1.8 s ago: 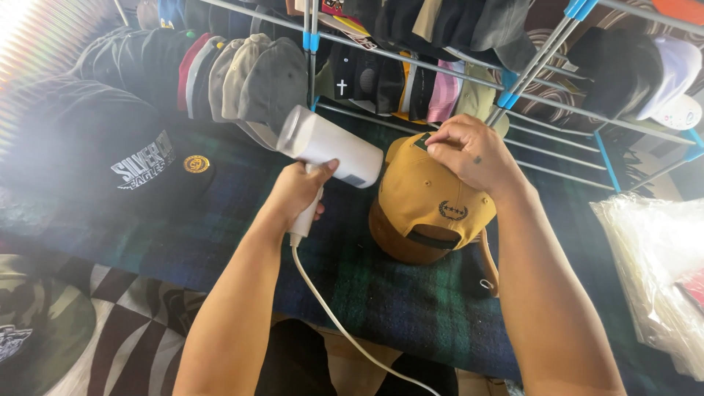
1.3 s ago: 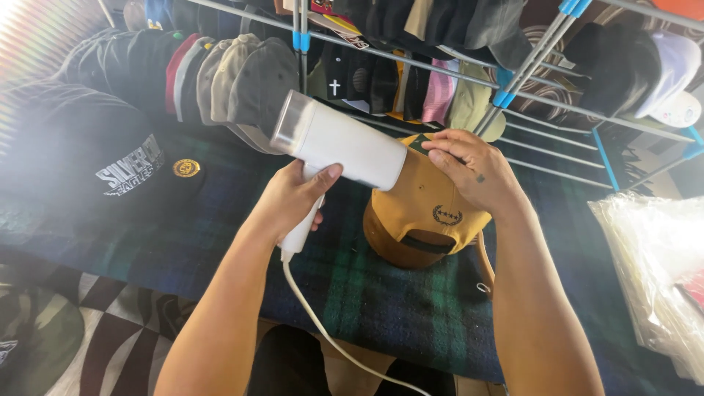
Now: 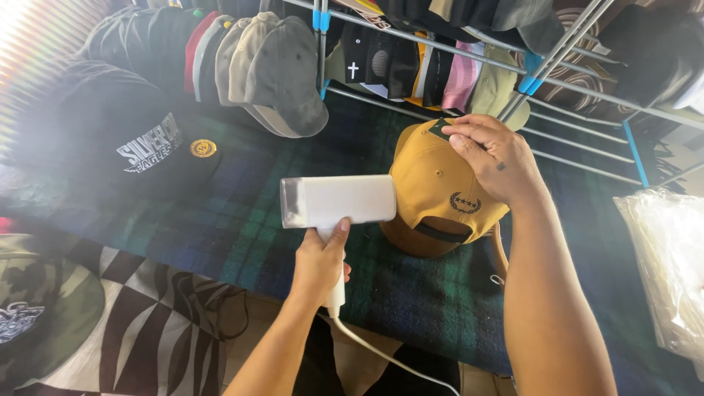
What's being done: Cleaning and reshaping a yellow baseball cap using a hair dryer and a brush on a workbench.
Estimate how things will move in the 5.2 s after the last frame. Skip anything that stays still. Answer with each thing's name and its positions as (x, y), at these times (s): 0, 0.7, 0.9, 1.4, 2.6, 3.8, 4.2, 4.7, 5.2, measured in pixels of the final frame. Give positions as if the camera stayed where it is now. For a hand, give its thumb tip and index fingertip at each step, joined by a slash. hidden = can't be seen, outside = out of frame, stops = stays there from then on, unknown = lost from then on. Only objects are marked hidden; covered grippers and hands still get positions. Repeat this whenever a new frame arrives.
white hair dryer: (337, 205) (363, 108) (369, 110) (342, 125) (409, 151) (356, 241) (344, 243) (355, 236) (536, 113)
yellow baseball cap: (444, 185) (443, 184) (444, 181) (441, 184) (464, 182) (450, 177) (452, 180) (457, 181) (522, 206)
left hand: (346, 220)/(336, 242) (358, 115)/(349, 141) (366, 110)/(355, 142) (352, 134)/(330, 150) (420, 209)/(377, 170) (385, 273)/(363, 249) (368, 276)/(354, 292) (375, 278)/(350, 267) (511, 179)/(467, 149)
right hand: (449, 132)/(446, 128) (455, 133)/(447, 129) (452, 133)/(446, 130) (447, 135)/(440, 126) (517, 167)/(504, 144) (515, 170)/(510, 148) (518, 169)/(507, 147) (525, 168)/(512, 146) (538, 227)/(493, 208)

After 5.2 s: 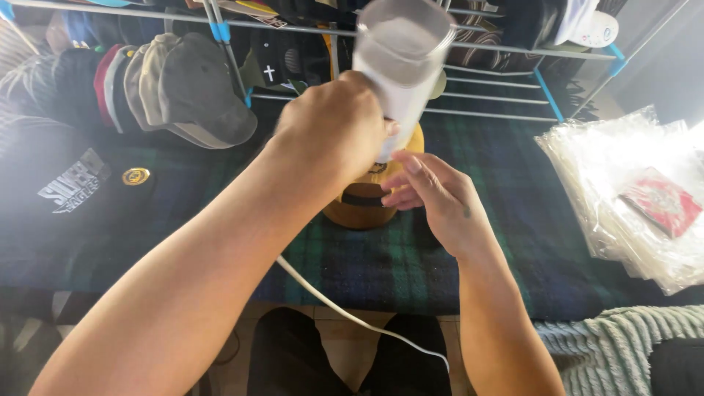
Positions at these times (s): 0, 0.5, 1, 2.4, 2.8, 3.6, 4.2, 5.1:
white hair dryer: (398, 66) (465, 97) (440, 100) (452, 223) (452, 223) (471, 154) (466, 81) (435, 85)
yellow baseball cap: (403, 148) (403, 148) (361, 145) (368, 144) stops
left hand: (396, 129)/(357, 113) (450, 179)/(442, 163) (337, 176)/(312, 149) (345, 193)/(312, 157) stops
right hand: (410, 160)/(388, 159) (456, 134)/(445, 144) (430, 139)/(448, 135) (447, 239)/(437, 248) (441, 243)/(434, 241) (478, 162)/(468, 178) (470, 111)/(475, 81) (445, 82)/(451, 110)

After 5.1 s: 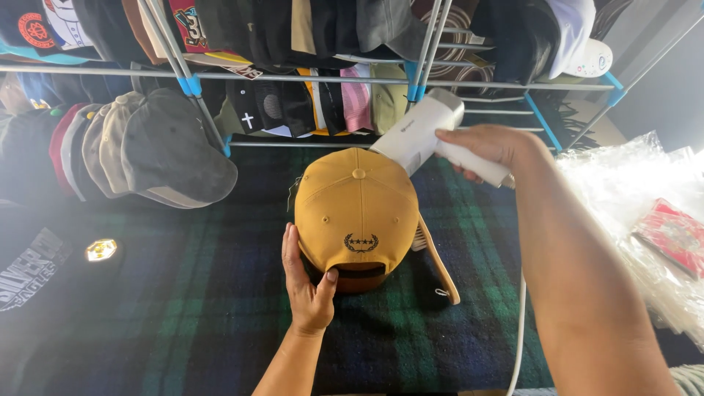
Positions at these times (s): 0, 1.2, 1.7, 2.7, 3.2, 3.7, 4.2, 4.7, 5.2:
white hair dryer: (425, 134) (470, 239) (491, 252) (472, 269) (489, 240) (455, 144) (431, 112) (442, 162) (469, 185)
yellow baseball cap: (356, 210) (355, 242) (349, 255) (350, 247) (356, 239) (353, 231) (372, 212) (376, 220) (368, 236)
left hand: (332, 270)/(293, 230) (329, 268)/(289, 229) (329, 269)/(289, 228) (332, 272)/(290, 231) (338, 267)/(292, 230) (352, 265)/(289, 229) (337, 266)/(290, 224) stops
right hand: (436, 133)/(444, 160) (479, 257)/(465, 272) (487, 280)/(483, 281) (467, 287)/(458, 292) (494, 259)/(486, 270) (454, 176)/(473, 169) (447, 117)/(449, 137) (458, 167)/(449, 188) (482, 200)/(467, 215)

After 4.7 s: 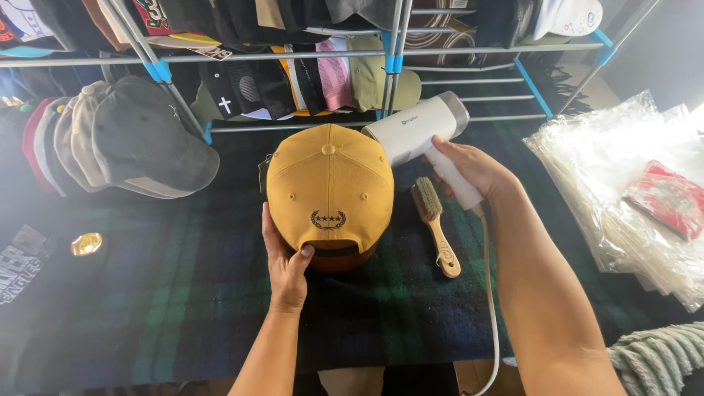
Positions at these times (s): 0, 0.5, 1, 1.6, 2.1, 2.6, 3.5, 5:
white hair dryer: (420, 132) (447, 154) (455, 206) (455, 226) (425, 251) (285, 127) (221, 308) (452, 194)
yellow baseball cap: (330, 188) (321, 205) (303, 220) (267, 239) (253, 229) (251, 240) (251, 240) (275, 219)
left hand: (312, 245)/(262, 202) (310, 242)/(258, 204) (312, 244)/(257, 205) (298, 251)/(261, 207) (270, 242)/(258, 210) (247, 242)/(248, 210) (193, 262)/(226, 235) (309, 239)/(268, 204)
right hand: (435, 136)/(429, 159) (460, 168)/(447, 185) (459, 231)/(452, 240) (441, 270)/(469, 234) (415, 306)/(450, 273) (293, 172)/(333, 139) (270, 320)/(267, 281) (444, 229)/(456, 233)

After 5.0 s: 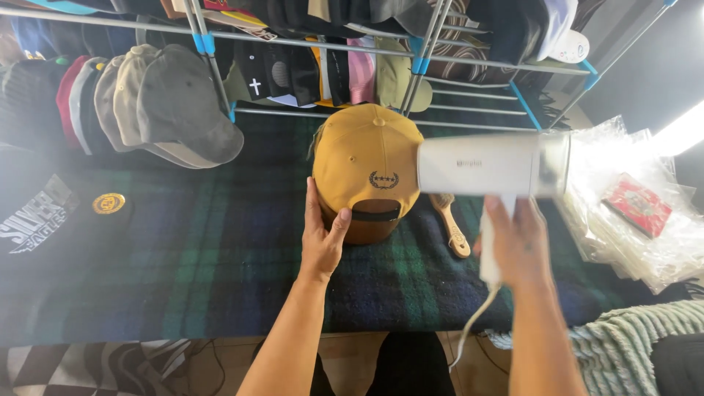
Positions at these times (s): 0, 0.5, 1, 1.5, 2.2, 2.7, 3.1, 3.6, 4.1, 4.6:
white hair dryer: (491, 168) (500, 135) (445, 60) (452, 127) (471, 217) (473, 223) (495, 220) (468, 89) (461, 116) (495, 161)
yellow baseball cap: (366, 163) (382, 159) (388, 140) (385, 145) (385, 155) (384, 157) (378, 158) (370, 156) (375, 155) (368, 160)
right hand: (485, 196)/(488, 204) (508, 169)/(515, 180) (458, 66)/(464, 86) (466, 130)/(457, 157) (473, 233)/(457, 244) (453, 249)/(460, 232) (489, 250)/(491, 244) (468, 120)/(479, 110) (474, 118)/(470, 145) (509, 178)/(510, 190)

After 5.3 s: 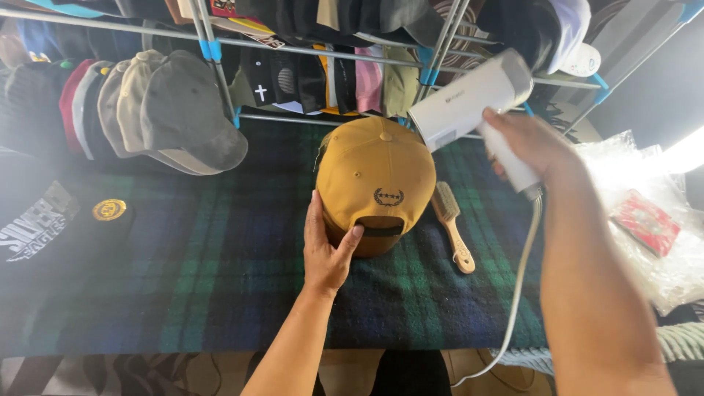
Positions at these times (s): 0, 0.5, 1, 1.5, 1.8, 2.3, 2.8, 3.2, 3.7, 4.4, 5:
white hair dryer: (473, 105) (545, 205) (523, 214) (527, 219) stops
yellow baseball cap: (375, 177) (376, 176) (376, 177) (376, 178) (376, 177) (377, 170) (369, 148) (391, 164) (407, 290) (378, 269) (407, 282)
left hand: (358, 229)/(314, 192) (361, 229)/(315, 192) (365, 229)/(316, 191) (362, 228)/(313, 191) (361, 227)/(312, 190) (362, 227)/(314, 189) (350, 227)/(293, 190) (316, 277)/(320, 235) (345, 239)/(362, 194) (307, 198)/(314, 172) (366, 363)/(342, 232)
right hand: (486, 114)/(482, 134) (556, 214)/(544, 231) (527, 218)/(526, 240) (439, 142)/(440, 151) (415, 139)/(402, 148) (411, 134)/(406, 127) (433, 117)/(441, 97) (431, 244)/(452, 251) (418, 387)/(422, 374) (463, 301)/(460, 240) (472, 267)/(473, 248)

